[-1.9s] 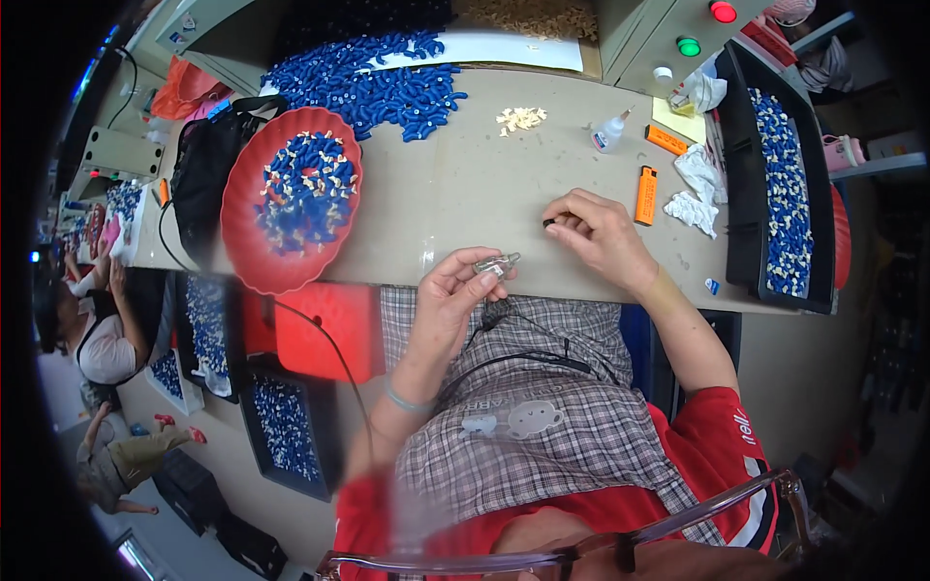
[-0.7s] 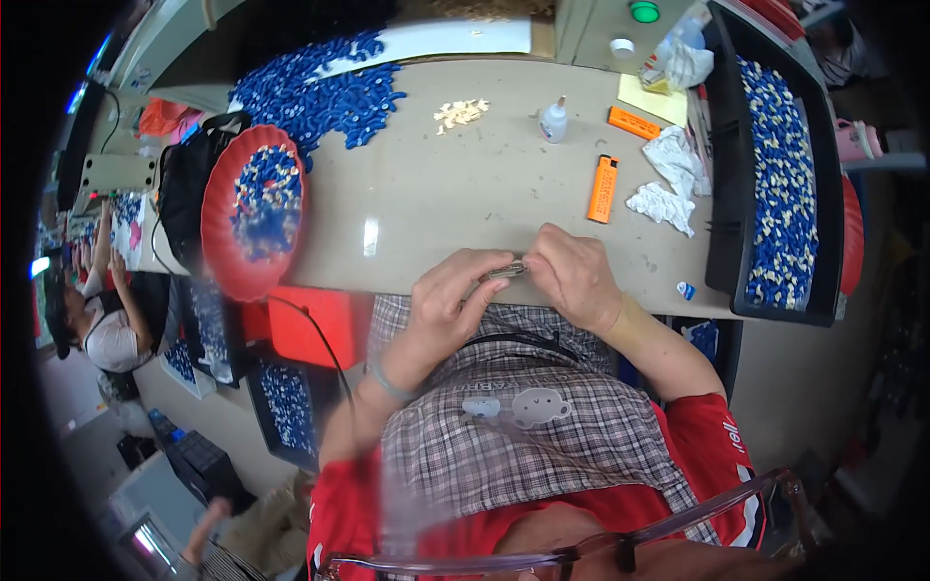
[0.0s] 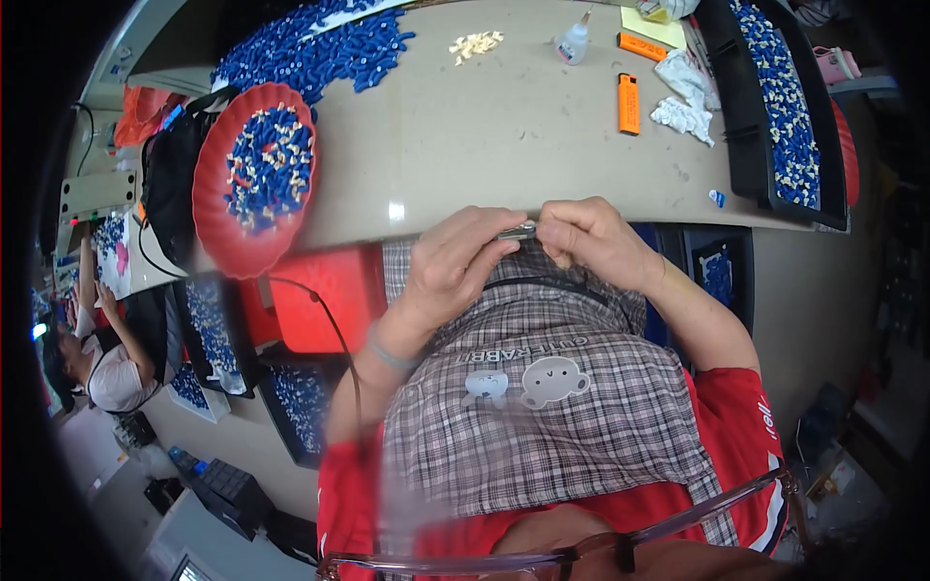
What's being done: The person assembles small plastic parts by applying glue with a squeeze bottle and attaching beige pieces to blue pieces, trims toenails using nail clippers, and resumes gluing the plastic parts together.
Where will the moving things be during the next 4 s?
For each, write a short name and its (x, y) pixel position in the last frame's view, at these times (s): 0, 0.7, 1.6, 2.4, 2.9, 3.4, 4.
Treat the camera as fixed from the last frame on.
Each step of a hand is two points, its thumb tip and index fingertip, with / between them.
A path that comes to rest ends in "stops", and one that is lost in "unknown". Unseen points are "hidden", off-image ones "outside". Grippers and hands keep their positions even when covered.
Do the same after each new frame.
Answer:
metal nail clippers: (516, 231) (537, 286) hidden hidden hidden hidden hidden
left hand: (512, 239)/(516, 213) (486, 285)/(486, 270) (516, 271)/(535, 262) (503, 289)/(508, 284) (441, 256)/(440, 246) (391, 39)/(394, 27) (406, 35)/(396, 25)
right hand: (536, 234)/(557, 245) (554, 282)/(569, 276) (598, 250)/(603, 243) (562, 313)/(551, 295) (577, 88)/(605, 38) (564, 60)/(569, 36) (563, 63)/(569, 41)

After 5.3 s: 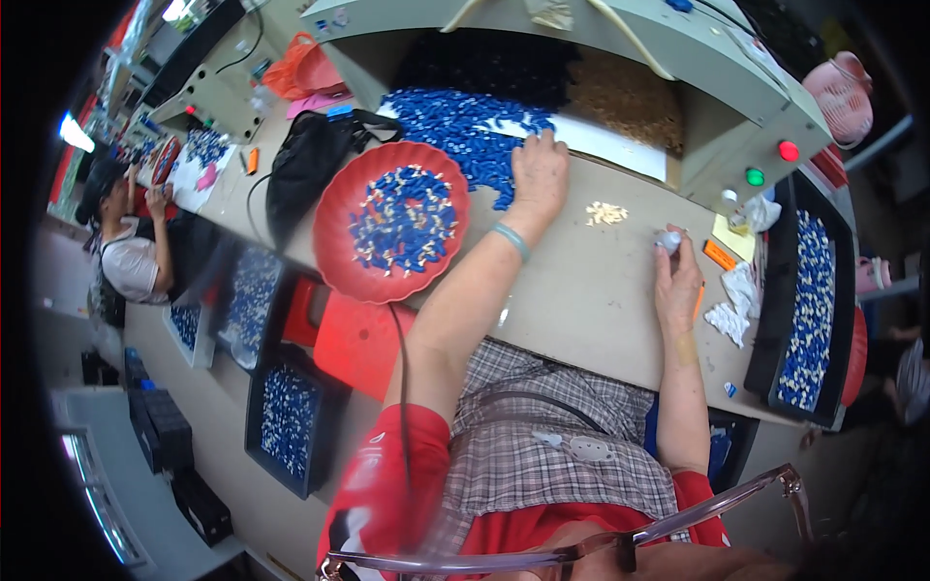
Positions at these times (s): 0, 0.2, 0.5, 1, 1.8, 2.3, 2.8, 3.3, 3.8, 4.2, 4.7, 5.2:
glue squeeze bottle: (668, 241) (667, 241) (665, 242) (661, 249) (638, 280) (636, 296) (636, 297) (637, 296) (637, 296) (638, 297) (639, 299) (664, 272)
curved blue plastic piece: hidden hidden hidden (561, 215) (563, 285) (567, 293) stops
left hand: (556, 159)/(557, 156) (557, 162)/(558, 161) (554, 174)/(559, 169) (557, 220)/(563, 211) (562, 291)/(567, 277) (567, 298)/(569, 284) stops
right hand: (664, 249)/(672, 231) (663, 250)/(671, 233) (661, 251)/(669, 234) (656, 254)/(655, 229) (635, 282)/(640, 258) (637, 300)/(653, 273) (634, 301)/(651, 273) (634, 301)/(652, 272) (635, 302)/(654, 275) (633, 303)/(653, 274) (633, 304)/(652, 276) (661, 279)/(667, 257)

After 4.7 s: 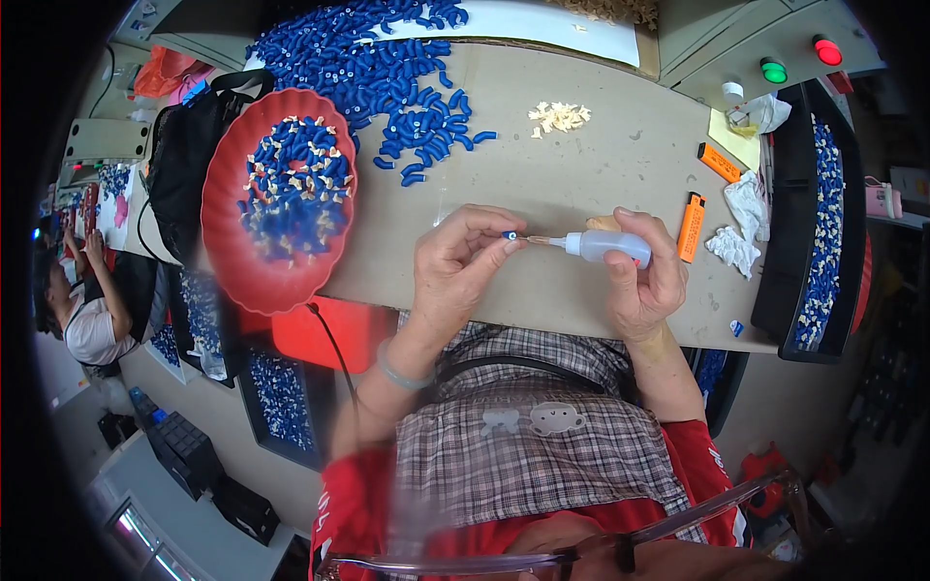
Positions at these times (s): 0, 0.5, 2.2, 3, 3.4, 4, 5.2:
glue squeeze bottle: (606, 247) (642, 199) (601, 227) (586, 243) (583, 236) (658, 245) (651, 237)
curved blue plastic piece: (510, 235) (510, 235) (530, 245) hidden hidden hidden hidden
left hand: (514, 243)/(511, 225) (512, 245)/(509, 227) (527, 248)/(527, 237) (523, 253)/(527, 248) (518, 250)/(523, 239) (556, 394)/(582, 383) (571, 254)/(579, 233)
right hand: (598, 253)/(625, 208) (639, 208)/(646, 174) (559, 248)/(559, 243) (550, 252)/(549, 253) (545, 245)/(545, 241) (626, 231)/(629, 224) (621, 224)/(624, 217)

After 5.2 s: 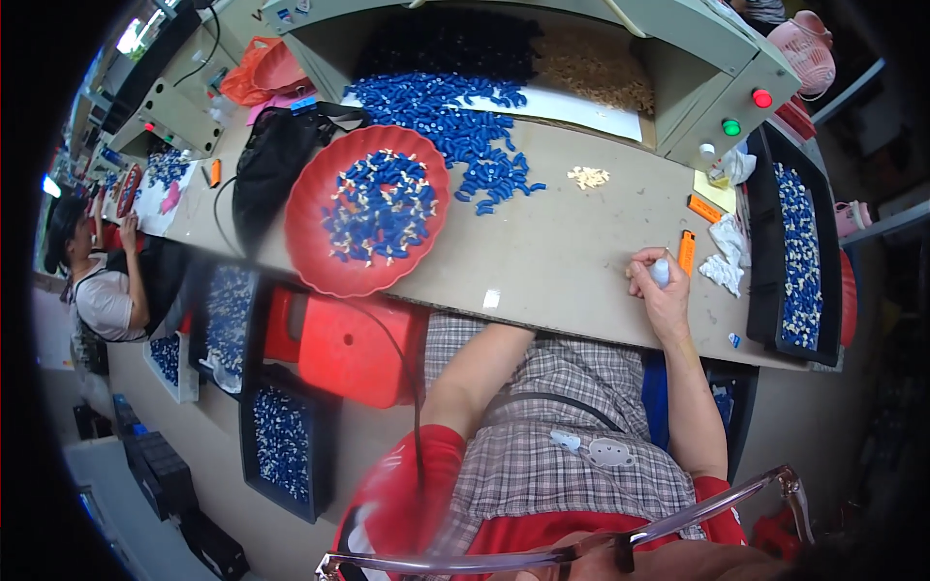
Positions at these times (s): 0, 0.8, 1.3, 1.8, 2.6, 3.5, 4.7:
glue squeeze bottle: (660, 272) (628, 259) (627, 268) (647, 237) (626, 254) stops
curved blue plastic piece: (536, 187) (536, 187) (542, 219) (548, 252) (544, 259) stops
left hand: (592, 306)/(598, 291) (531, 211)/(543, 194) (529, 190)/(539, 182) (544, 253)/(550, 243) (546, 263)/(551, 250) stops
right hand: (636, 263)/(637, 258) (613, 267)/(615, 232) (622, 272)/(622, 253) (643, 235)/(645, 220) (630, 251)/(635, 231) (617, 255)/(627, 232) (617, 256)/(628, 233)

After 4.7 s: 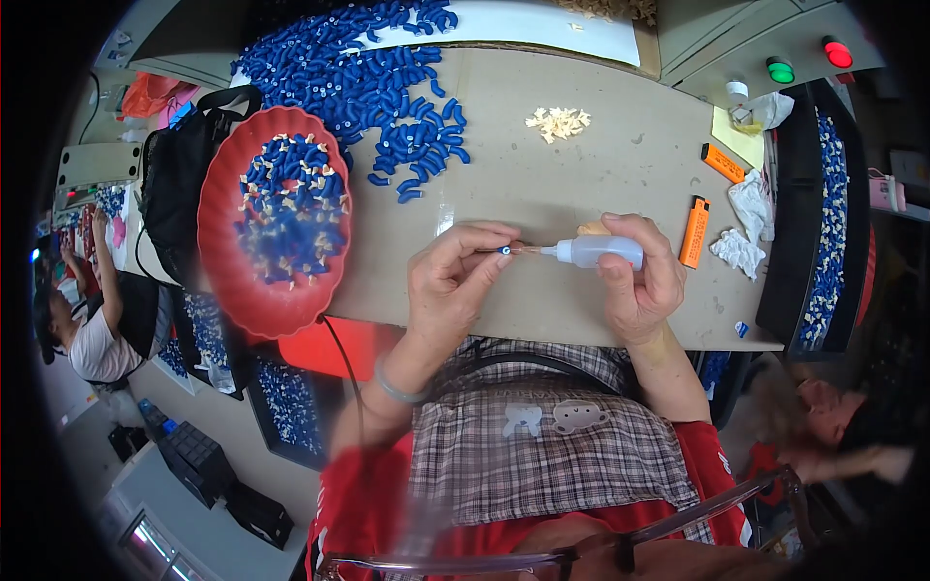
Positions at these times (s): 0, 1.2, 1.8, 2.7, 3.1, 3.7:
glue squeeze bottle: (599, 253) (631, 177) (614, 134) (583, 243) (578, 246) (576, 248)
curved blue plastic piece: (504, 250) (506, 248) (513, 257) (515, 253) (521, 262) (529, 277)
left hand: (506, 257)/(505, 241) (505, 260)/(509, 239) (509, 261)/(519, 246) (513, 259)/(518, 243) (518, 263)/(521, 249) (515, 275)/(520, 265)
right hand: (593, 259)/(612, 217) (608, 184)/(623, 158) (601, 133)/(597, 123) (542, 266)/(548, 254) (539, 271)/(549, 252) (539, 281)/(551, 253)

